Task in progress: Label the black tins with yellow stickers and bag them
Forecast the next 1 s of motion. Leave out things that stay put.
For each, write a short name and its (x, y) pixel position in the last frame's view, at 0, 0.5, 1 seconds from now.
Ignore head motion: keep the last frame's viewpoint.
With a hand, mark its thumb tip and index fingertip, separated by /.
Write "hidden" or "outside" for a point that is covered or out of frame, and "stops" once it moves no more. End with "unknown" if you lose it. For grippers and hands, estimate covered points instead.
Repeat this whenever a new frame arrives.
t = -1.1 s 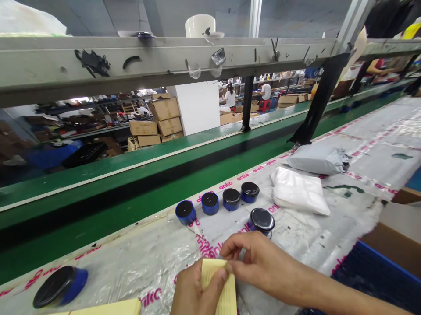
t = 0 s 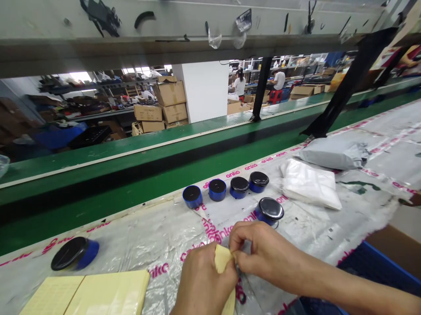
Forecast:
right hand: (245, 260)/(235, 262) (243, 238)/(245, 245) (282, 196)/(277, 202)

